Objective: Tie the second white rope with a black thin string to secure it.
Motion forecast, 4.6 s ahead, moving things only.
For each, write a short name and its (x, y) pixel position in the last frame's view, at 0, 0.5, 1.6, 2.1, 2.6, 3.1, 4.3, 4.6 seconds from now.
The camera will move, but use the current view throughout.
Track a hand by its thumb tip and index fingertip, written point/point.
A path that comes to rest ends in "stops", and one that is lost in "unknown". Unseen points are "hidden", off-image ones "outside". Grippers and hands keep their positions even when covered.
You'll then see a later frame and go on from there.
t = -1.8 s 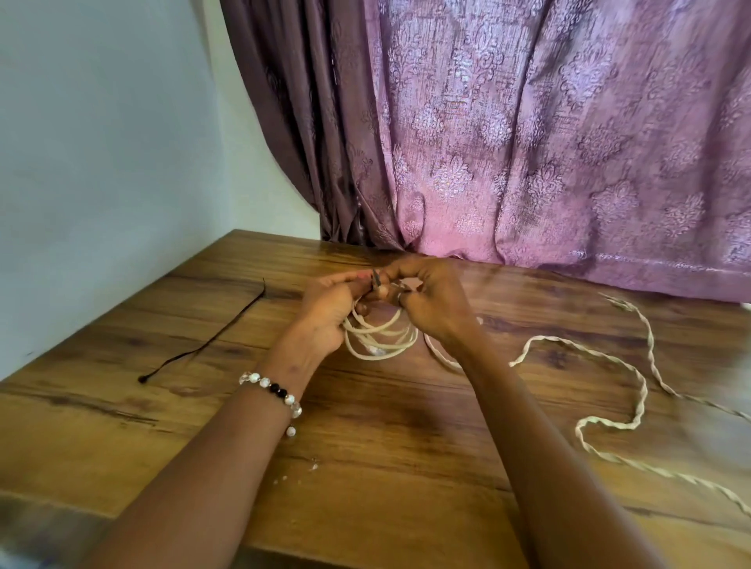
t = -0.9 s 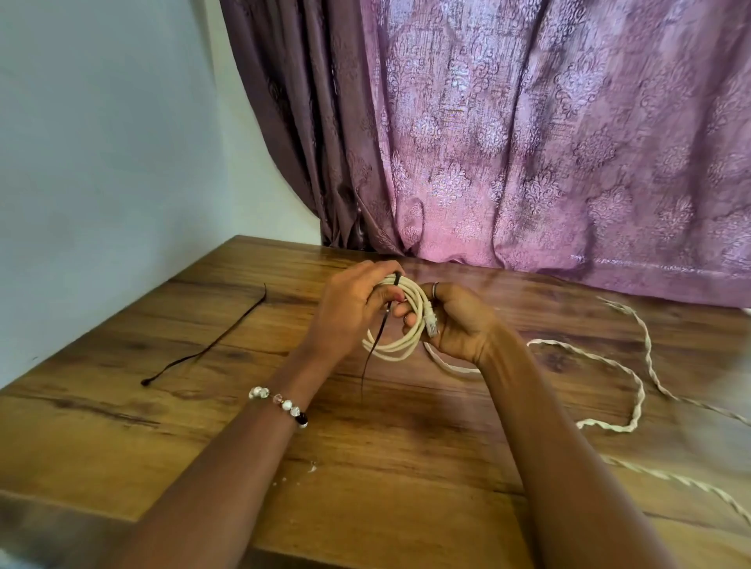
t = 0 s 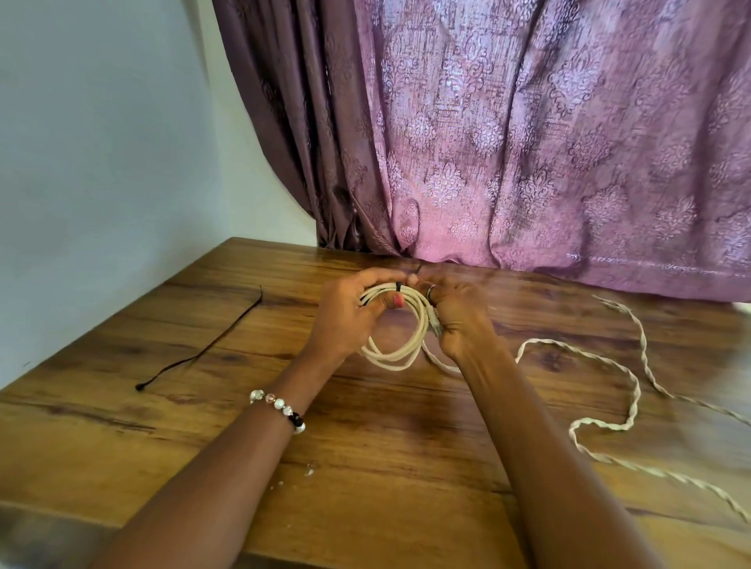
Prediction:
coiled white cable: (395, 327) (400, 336) (371, 316) (388, 326) (395, 338) (376, 330) (394, 320) (400, 323)
thin black string: (399, 287) (432, 256) (371, 300) (391, 287) (406, 297) (376, 286) (385, 281) (396, 286)
left hand: (409, 297)/(404, 273) (419, 306)/(412, 291) (378, 287)/(374, 276) (393, 293)/(391, 273) (410, 314)/(408, 295) (383, 292)/(386, 277) (376, 283)/(388, 270) (401, 289)/(404, 277)
right hand: (411, 287)/(409, 279) (424, 280)/(419, 268) (406, 285)/(399, 282) (404, 306)/(396, 300) (413, 286)/(413, 273) (378, 298)/(379, 285) (403, 299)/(387, 295) (406, 287)/(408, 278)

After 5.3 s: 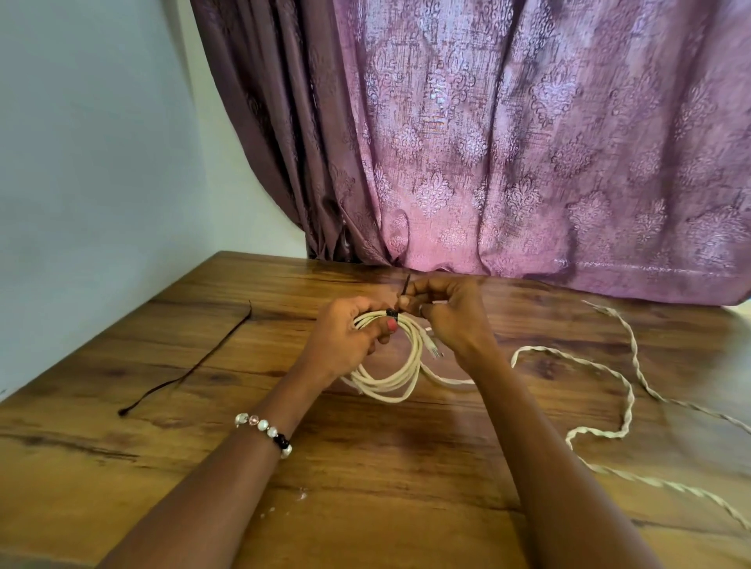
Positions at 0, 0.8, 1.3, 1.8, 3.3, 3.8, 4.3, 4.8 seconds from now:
thin black string: (395, 309) (384, 312) (379, 310) (378, 310) (388, 316) stops
left hand: (394, 319)/(397, 311) (387, 320)/(393, 313) (381, 316)/(386, 310) (379, 315)/(386, 309) (390, 321)/(385, 317) stops
right hand: (403, 306)/(401, 298) (420, 311)/(395, 302) (414, 310)/(391, 305) (403, 309)/(387, 308) (408, 317)/(400, 320) (409, 316)/(400, 319) (408, 318)/(398, 320) (416, 320)/(400, 298)

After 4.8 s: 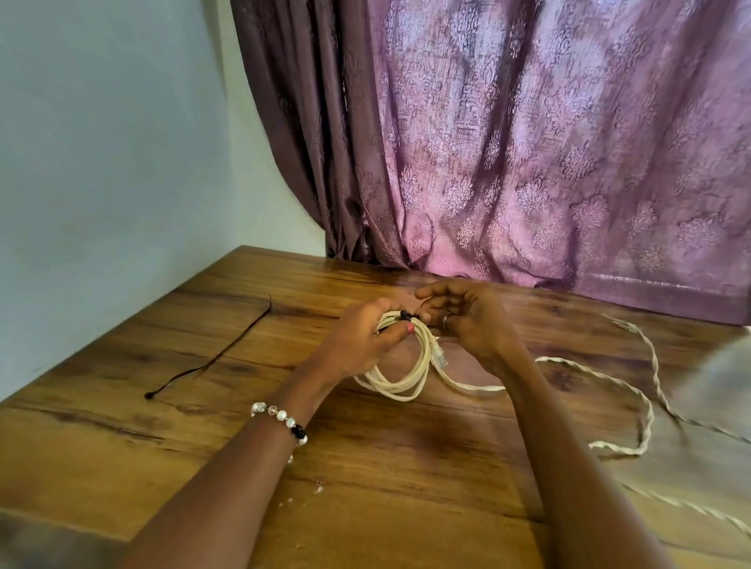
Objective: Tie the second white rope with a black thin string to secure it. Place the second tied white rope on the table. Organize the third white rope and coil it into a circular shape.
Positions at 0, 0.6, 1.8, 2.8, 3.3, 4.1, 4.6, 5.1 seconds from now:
coiled white cable: (398, 358) (397, 356) (403, 350) outside outside outside outside outside
thin black string: (406, 314) (403, 316) (405, 313) outside outside outside outside hidden
left hand: (412, 323)/(409, 315) (406, 321)/(403, 311) (409, 324)/(406, 290) (707, 392)/(699, 373) outside outside (744, 412)/outside (512, 370)/(514, 353)
right hand: (435, 324)/(420, 301) (418, 315)/(418, 284) (421, 296)/(415, 305) outside outside outside outside (574, 406)/(578, 360)

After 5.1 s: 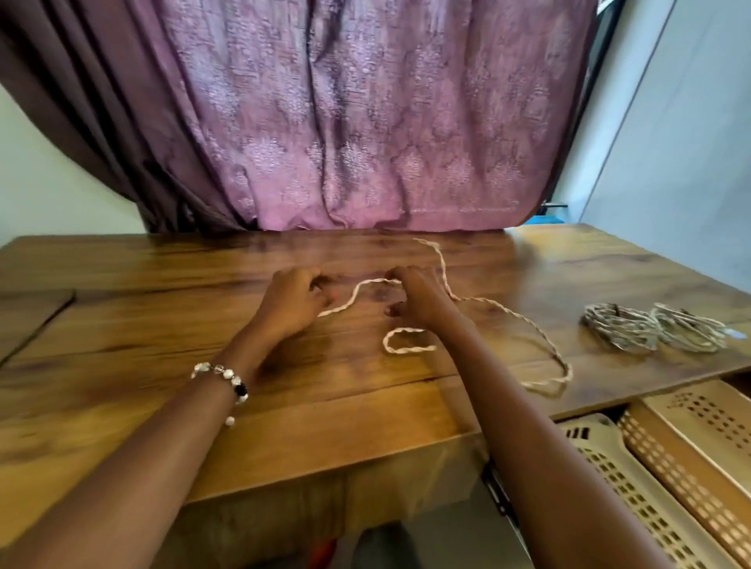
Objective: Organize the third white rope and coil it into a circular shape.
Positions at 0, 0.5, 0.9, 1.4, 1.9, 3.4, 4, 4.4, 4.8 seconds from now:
twisted white cable: (405, 340) (421, 315) (424, 305) (376, 206) (292, 233) (271, 247) (253, 271) (285, 281) (277, 295)
left hand: (334, 294)/(335, 280) (295, 266)/(288, 276) (239, 203)/(270, 215) (273, 256)/(282, 250) (258, 225)/(296, 264) (198, 216)/(178, 214) (252, 229)/(264, 232) (276, 236)/(294, 268) (261, 232)/(265, 264)
right hand: (388, 310)/(388, 275) (334, 270)/(317, 270) (347, 257)/(345, 235) (271, 298)/(264, 301) (321, 244)/(312, 226) (314, 270)/(308, 258) (290, 263)/(276, 257) (292, 250)/(305, 238) (287, 252)/(287, 261)

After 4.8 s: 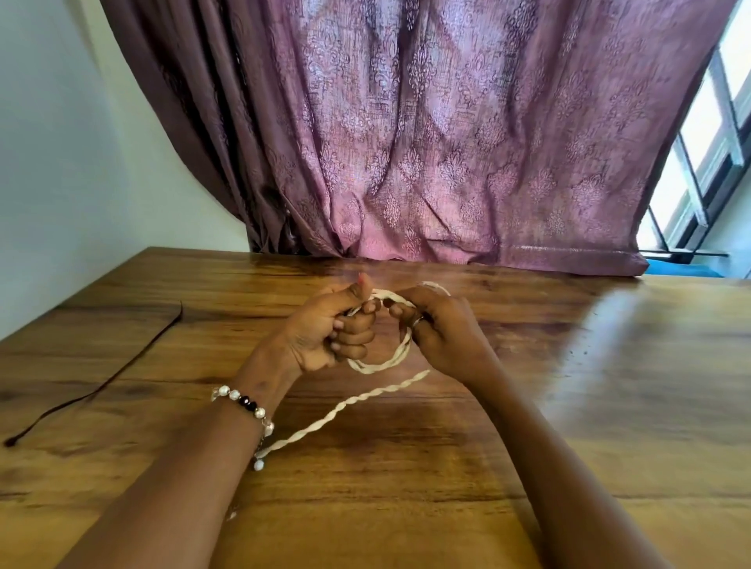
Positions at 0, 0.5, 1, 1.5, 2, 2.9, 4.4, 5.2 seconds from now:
twisted white cable: (384, 354) (370, 328) (368, 304) (370, 312) (368, 311) (398, 336) (364, 289) (354, 274)
left hand: (376, 278)/(371, 312) (335, 251)/(334, 281) (288, 250)/(301, 275) (318, 240)/(337, 270) (371, 262)/(384, 273) (384, 266)/(385, 297) (301, 238)/(324, 259) (300, 234)/(321, 255)
right hand: (396, 299)/(392, 307) (398, 327)/(394, 316) (411, 339)/(404, 301) (434, 310)/(422, 310) (388, 307)/(387, 297) (414, 294)/(400, 276) (430, 339)/(416, 318) (441, 326)/(436, 324)

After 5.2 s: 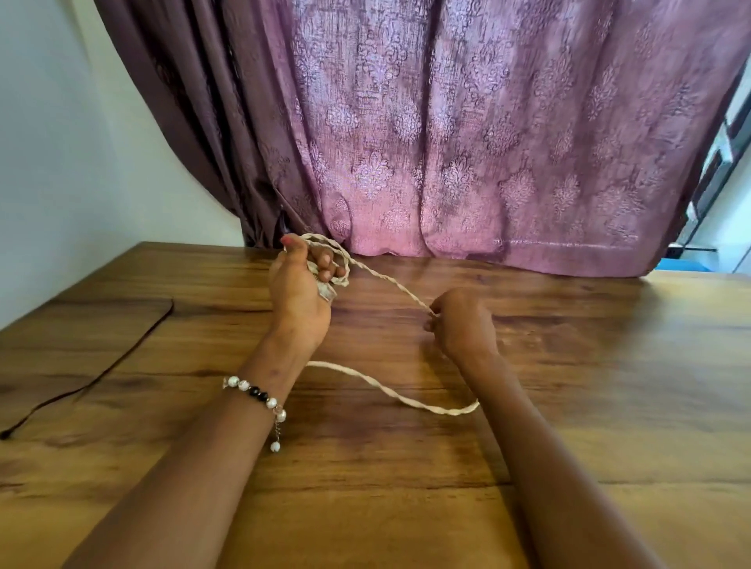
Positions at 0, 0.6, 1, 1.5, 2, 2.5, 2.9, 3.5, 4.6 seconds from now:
twisted white cable: (349, 267) (349, 298) (392, 324) (381, 316) (345, 293) (342, 305) (377, 314) (388, 326) (397, 299)
left hand: (294, 228)/(315, 248) (347, 256)/(363, 270) (375, 263)/(398, 307) (369, 267)/(367, 292) (310, 247)/(309, 270) (326, 244)/(348, 269) (380, 274)/(385, 310) (381, 276)/(383, 304) (368, 266)/(377, 292)
right hand: (434, 320)/(430, 318) (390, 318)/(373, 311) (414, 282)/(411, 278) (387, 301)/(379, 280) (399, 349)/(376, 313) (363, 330)/(369, 319) (389, 321)/(397, 297) (407, 297)/(411, 281) (410, 287)/(392, 286)

